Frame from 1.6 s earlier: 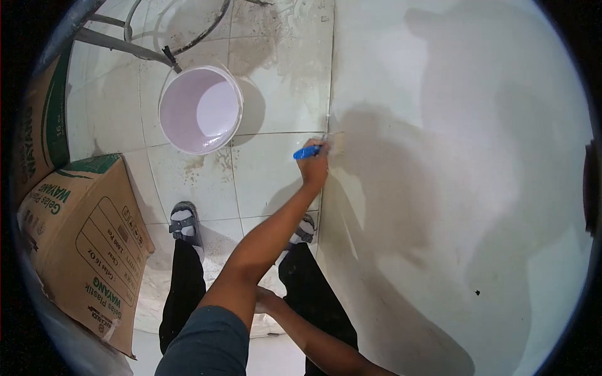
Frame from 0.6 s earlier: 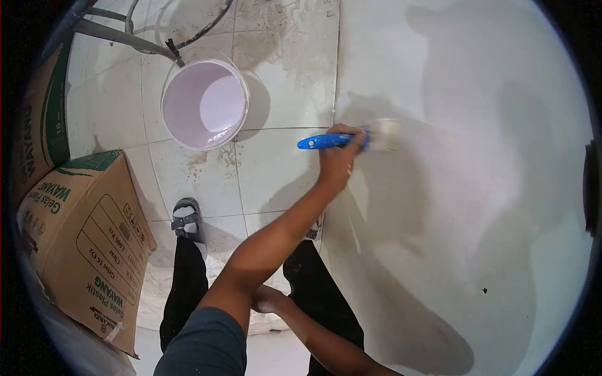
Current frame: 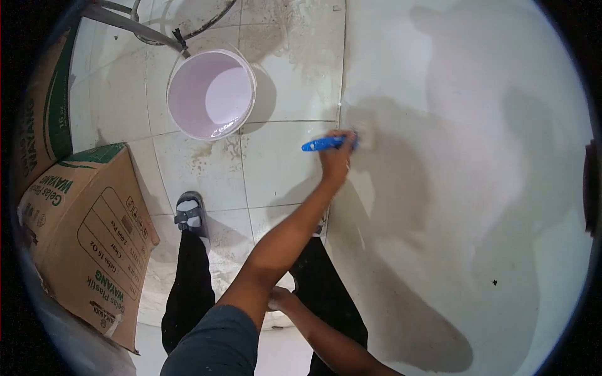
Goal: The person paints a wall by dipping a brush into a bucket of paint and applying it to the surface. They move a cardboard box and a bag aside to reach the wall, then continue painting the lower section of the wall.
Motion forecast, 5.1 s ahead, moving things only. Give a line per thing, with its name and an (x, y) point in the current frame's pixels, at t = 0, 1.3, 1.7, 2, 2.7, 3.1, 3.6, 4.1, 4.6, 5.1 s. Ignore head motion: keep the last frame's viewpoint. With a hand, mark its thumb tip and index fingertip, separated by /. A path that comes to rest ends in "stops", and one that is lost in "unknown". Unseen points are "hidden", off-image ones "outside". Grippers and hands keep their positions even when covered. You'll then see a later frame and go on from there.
blue-handled paintbrush: (339, 141) (380, 104) (398, 125) (353, 107) (361, 110) (356, 115) (360, 162) (361, 155) (400, 176) (434, 120)
left hand: (353, 137)/(349, 138) (396, 101)/(389, 98) (417, 125)/(412, 125) (365, 103)/(362, 106) (373, 109)/(374, 109) (369, 111)/(367, 111) (374, 157)/(371, 159) (376, 153)/(374, 154) (419, 182)/(415, 178) (461, 122)/(454, 121)
right hand: (250, 294)/(249, 294) (244, 293)/(242, 290) (241, 295)/(239, 292) (239, 294)/(238, 290) (239, 297)/(237, 292) (234, 295)/(233, 290) (232, 298)/(231, 293) (234, 298)/(233, 292) (235, 295)/(234, 289) (233, 294)/(233, 286)

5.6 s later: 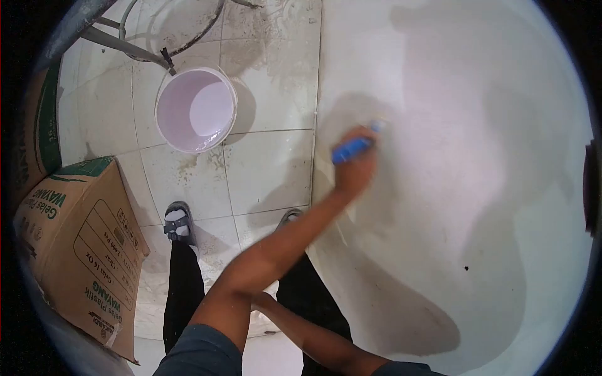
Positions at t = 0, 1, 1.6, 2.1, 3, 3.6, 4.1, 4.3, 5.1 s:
blue-handled paintbrush: (362, 143) (324, 135) (284, 117) (308, 123) (303, 157) (297, 137) (321, 153) (363, 142) (152, 190)
left hand: (373, 139)/(372, 139) (338, 136)/(336, 137) (297, 110)/(295, 109) (323, 124)/(323, 122) (317, 155)/(317, 154) (307, 138)/(307, 139) (334, 156)/(338, 155) (362, 151)/(363, 146) (138, 190)/(145, 187)
right hand: (224, 298)/(224, 291) (228, 298)/(228, 296) (232, 298)/(232, 297) (235, 298)/(234, 295) (239, 297)/(238, 297) (240, 301)/(240, 291) (231, 299)/(230, 292) (239, 293)/(234, 290) (218, 318)/(225, 317)

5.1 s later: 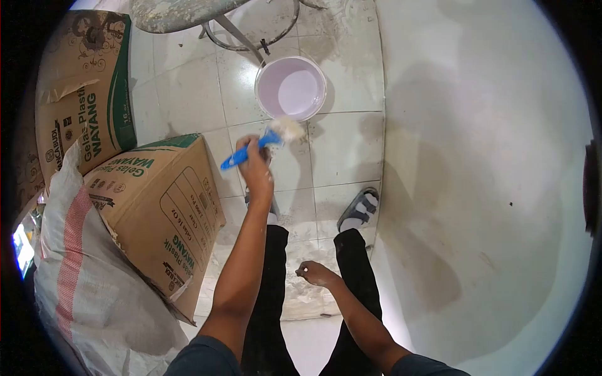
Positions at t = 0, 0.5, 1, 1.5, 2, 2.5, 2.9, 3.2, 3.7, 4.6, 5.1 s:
blue-handled paintbrush: (265, 141) (286, 86) (285, 82) (276, 90) (270, 105) (269, 110) (273, 111) (274, 114) (451, 124) (425, 122) (440, 119)
left hand: (253, 140)/(259, 139) (288, 85)/(282, 83) (281, 83)/(277, 82) (253, 94)/(257, 94) (258, 122)/(258, 119) (260, 130)/(257, 125) (262, 129)/(260, 125) (246, 124)/(253, 121) (428, 107)/(434, 108) (442, 121)/(442, 115) (455, 119)/(454, 115)
right hand: (296, 273)/(301, 274) (304, 255)/(309, 256) (310, 250)/(315, 251) unknown

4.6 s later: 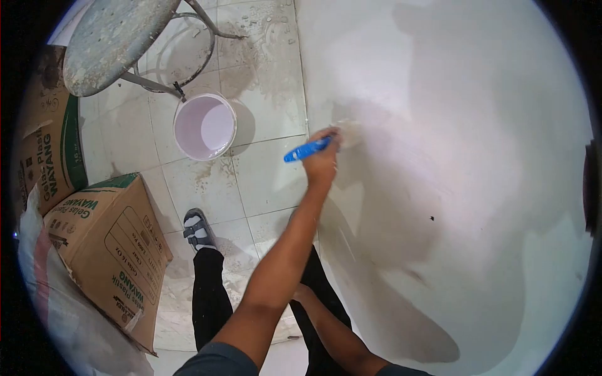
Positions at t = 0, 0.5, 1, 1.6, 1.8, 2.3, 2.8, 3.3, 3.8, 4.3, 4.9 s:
blue-handled paintbrush: (323, 144) (335, 139) (362, 130) (326, 161) (371, 193) (339, 157) (315, 168) (336, 119) (370, 134) (396, 150) (334, 169)
left hand: (343, 139)/(342, 134) (354, 135)/(352, 131) (384, 126)/(383, 124) (342, 158)/(341, 155) (384, 189)/(384, 185) (354, 161)/(354, 159) (340, 168)/(340, 166) (354, 119)/(353, 117) (390, 130)/(390, 129) (416, 139)/(413, 141) (346, 161)/(347, 163)
right hand: (260, 289)/(261, 288) (312, 329)/(307, 330) (321, 328)/(332, 316) (321, 323)/(329, 315) (320, 322)/(328, 313) (320, 319)/(326, 315) (319, 319)/(327, 317) (322, 319)/(328, 317) (319, 321)/(326, 317) (317, 322)/(324, 318) (318, 317)/(327, 314)

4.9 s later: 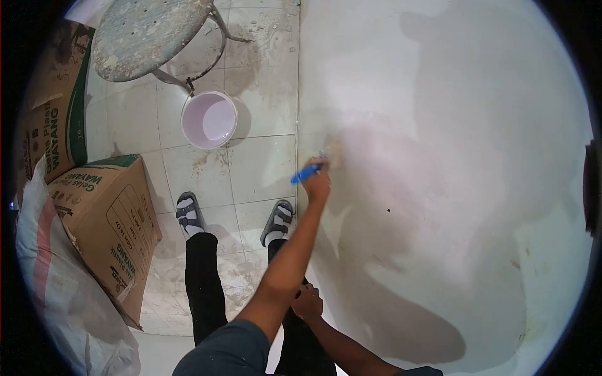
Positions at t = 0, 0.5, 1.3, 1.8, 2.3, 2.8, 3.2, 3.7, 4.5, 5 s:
blue-handled paintbrush: (315, 166) (307, 148) (392, 168) (363, 141) (333, 168) (338, 180) (439, 268) (362, 339) (186, 362) outside
left hand: (326, 161)/(327, 163) (319, 145)/(320, 145) (412, 167)/(415, 171) (376, 133)/(379, 136) (348, 168)/(348, 166) (351, 175)/(352, 174) (455, 257)/(457, 253) (378, 338)/(376, 341) (195, 361)/(190, 360) outside
right hand: (293, 294)/(301, 292) (298, 293)/(304, 291) (300, 292)/(308, 288) (301, 290)/(309, 289) (296, 296)/(307, 284) (297, 292)/(308, 283) (296, 294)/(304, 292) (281, 290)/(289, 285) (274, 355)/(280, 352) outside

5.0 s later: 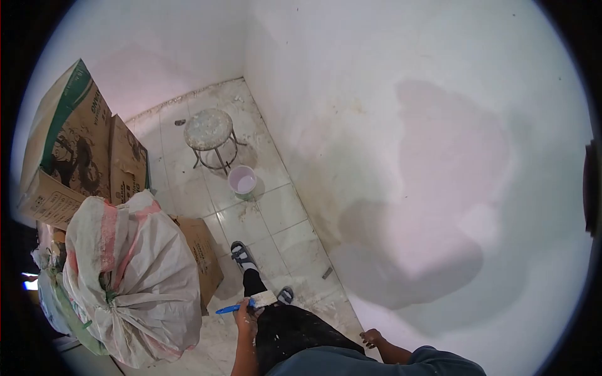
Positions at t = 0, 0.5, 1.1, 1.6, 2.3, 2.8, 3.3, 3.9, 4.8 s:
blue-handled paintbrush: (246, 305) (230, 288) (258, 181) (300, 139) (301, 135) (299, 140) (311, 125) (319, 128) (305, 162)
left hand: (247, 301)/(247, 300) (227, 284)/(229, 283) (262, 177)/(262, 177) (306, 136)/(306, 136) (305, 135)/(305, 133) (300, 138)/(301, 138) (316, 122)/(317, 123) (327, 124)/(326, 126) (308, 157)/(306, 161)
right hand: (360, 335)/(362, 339) (355, 313)/(357, 317) (345, 277)/(345, 281) (357, 245)/(356, 249) (371, 246)/(371, 250) (374, 246)/(375, 251) (376, 261)/(378, 264) (377, 258)/(379, 262) (375, 252)/(374, 254)

